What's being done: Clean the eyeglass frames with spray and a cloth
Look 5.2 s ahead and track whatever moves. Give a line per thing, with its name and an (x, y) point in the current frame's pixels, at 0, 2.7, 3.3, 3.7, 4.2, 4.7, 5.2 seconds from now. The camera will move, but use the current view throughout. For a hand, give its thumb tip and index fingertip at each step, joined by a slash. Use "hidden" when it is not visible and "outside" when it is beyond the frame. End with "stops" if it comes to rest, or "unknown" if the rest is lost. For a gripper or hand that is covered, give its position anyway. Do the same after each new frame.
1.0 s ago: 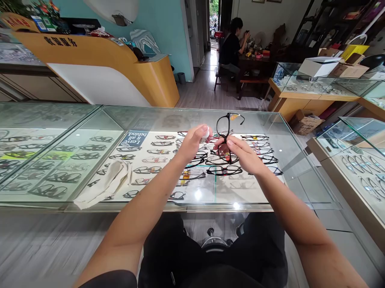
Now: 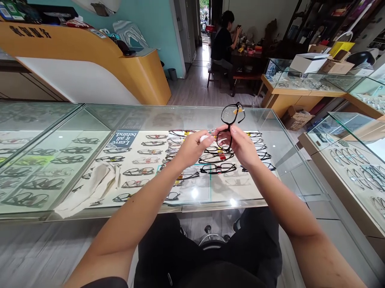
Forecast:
small white spray bottle: (206, 141) (147, 124) stops
black-framed eyeglasses: (228, 126) (236, 123) (235, 127) (232, 129) (232, 129) (235, 128) (240, 129)
cream cleaning cloth: (90, 190) (82, 197) (64, 205) (47, 213) hidden hidden (187, 187)
left hand: (215, 136)/(207, 146) (108, 164)/(90, 164) unknown
right hand: (230, 128)/(218, 133) (240, 122)/(227, 126) (238, 125)/(226, 129) (235, 128)/(223, 132) (235, 128)/(223, 132) (237, 129)/(225, 132) (244, 128)/(229, 134)

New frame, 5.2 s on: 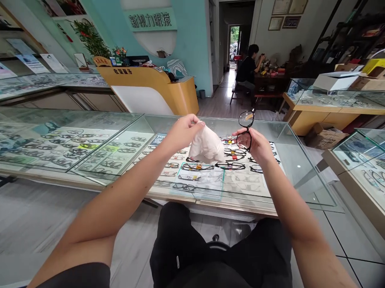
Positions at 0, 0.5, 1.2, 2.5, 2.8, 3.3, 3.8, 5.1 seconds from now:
black-framed eyeglasses: (246, 130) (237, 134) (234, 136) (230, 140) (230, 140) (239, 114) (239, 105) (223, 103)
cream cleaning cloth: (206, 145) (227, 133) (230, 126) (225, 132) (232, 132) (234, 104) (231, 101) (221, 91)
left hand: (205, 124)/(198, 129) (228, 122)/(218, 125) (222, 125)/(218, 114) (228, 129)/(223, 127) (229, 131)/(228, 137) (239, 105)/(231, 100) (230, 89)/(226, 95) (223, 97)/(221, 93)
right hand: (249, 128)/(238, 133) (239, 132)/(230, 139) (235, 135)/(227, 141) (230, 140)/(222, 148) (232, 139)/(224, 149) (237, 113)/(234, 121) (236, 101)/(234, 111) (223, 101)/(219, 106)

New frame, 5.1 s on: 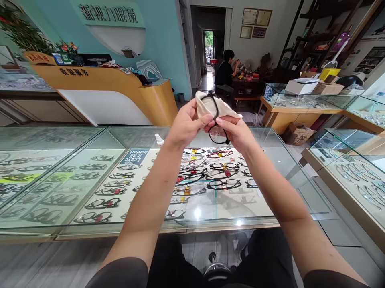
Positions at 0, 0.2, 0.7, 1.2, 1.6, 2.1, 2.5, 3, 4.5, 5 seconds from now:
cream cleaning cloth: (212, 107) (211, 111) (210, 108) (210, 109) (207, 113) (209, 109) (211, 109) (212, 108) (213, 106) (208, 108)
left hand: (216, 115)/(210, 109) (207, 97)/(207, 106) (215, 105)/(208, 110) (217, 113)/(210, 109) (206, 112)/(206, 118) (208, 99)/(208, 113) (216, 102)/(210, 112) (219, 109)/(211, 111) (215, 100)/(212, 107) (203, 90)/(209, 107)
right hand: (215, 119)/(210, 124) (210, 124)/(206, 123) (211, 123)/(206, 127) (214, 122)/(209, 126) (211, 126)/(205, 132) (214, 123)/(209, 127) (211, 124)/(207, 128) (214, 123)/(209, 129) (222, 115)/(216, 122) (217, 116)/(208, 123)

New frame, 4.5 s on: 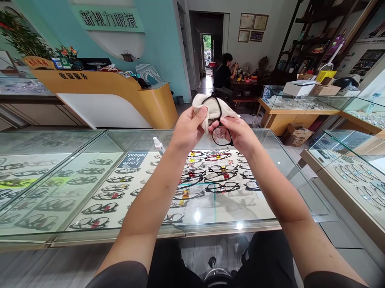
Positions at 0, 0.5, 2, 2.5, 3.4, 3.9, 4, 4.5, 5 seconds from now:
black-framed eyeglasses: (218, 122) (212, 122) (214, 159) (222, 138) (221, 127) (217, 128) (221, 125) (222, 123) (216, 144)
cream cleaning cloth: (210, 109) (205, 111) (225, 160) (219, 133) (209, 130) (206, 127) (206, 126) (205, 128) (194, 152)
left hand: (212, 103)/(209, 110) (199, 94)/(206, 110) (228, 158)/(223, 156) (227, 121)/(224, 125) (211, 107)/(211, 123) (212, 107)/(208, 121) (214, 115)/(209, 121) (198, 104)/(204, 120) (204, 129)/(198, 148)
right hand: (218, 118)/(213, 125) (213, 119)/(205, 126) (226, 161)/(222, 159) (224, 139)/(226, 142) (219, 125)/(219, 132) (216, 124)/(215, 132) (220, 122)/(219, 130) (223, 123)/(222, 130) (224, 144)/(231, 151)

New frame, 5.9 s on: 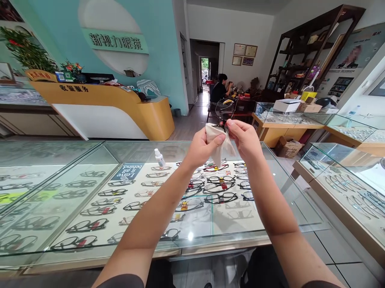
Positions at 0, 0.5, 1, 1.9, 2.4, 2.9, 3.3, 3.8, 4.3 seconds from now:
black-framed eyeglasses: (223, 122) (227, 124) (223, 124) (226, 124) (224, 125) (224, 124) (230, 121) (235, 124) (237, 141)
cream cleaning cloth: (219, 142) (223, 148) (220, 143) (221, 146) (221, 147) (220, 147) (218, 151) (138, 188) hidden
left hand: (229, 138)/(222, 133) (227, 135)/(224, 143) (220, 131)/(217, 134) (219, 133)/(217, 143) (221, 131)/(219, 138) (224, 133)/(220, 134) (219, 143)/(217, 147) (148, 171)/(144, 180) (133, 195)/(114, 205)
right hand: (227, 120)/(223, 127) (230, 121)/(223, 124) (223, 123)/(218, 130) (229, 121)/(222, 126) (225, 124)/(219, 130) (226, 123)/(220, 129) (235, 116)/(228, 122) (241, 117)/(232, 124) (239, 138)/(242, 148)

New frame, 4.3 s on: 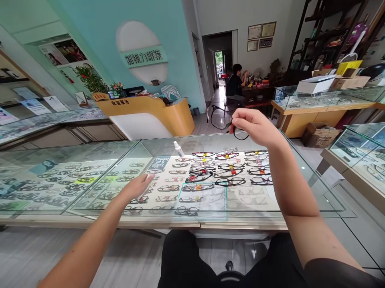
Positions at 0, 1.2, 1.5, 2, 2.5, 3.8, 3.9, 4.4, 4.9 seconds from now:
black-framed eyeglasses: (230, 124) (230, 111) (216, 106) (218, 105) (219, 106) (221, 107) (221, 107) (218, 106) (218, 108)
left hand: (159, 176)/(147, 183) (223, 131)/(211, 103) (209, 122)/(197, 99) (212, 117)/(198, 99) (213, 116)/(200, 103) (217, 117)/(198, 100) (217, 118)/(198, 99) (214, 116)/(200, 102) (213, 116)/(203, 106)
right hand: (232, 121)/(235, 130) (236, 112)/(238, 108) (229, 118)/(235, 95) (229, 114)/(235, 95) (229, 114)/(237, 99) (230, 118)/(235, 101) (231, 118)/(235, 101) (227, 116)/(236, 98) (226, 115)/(236, 99)

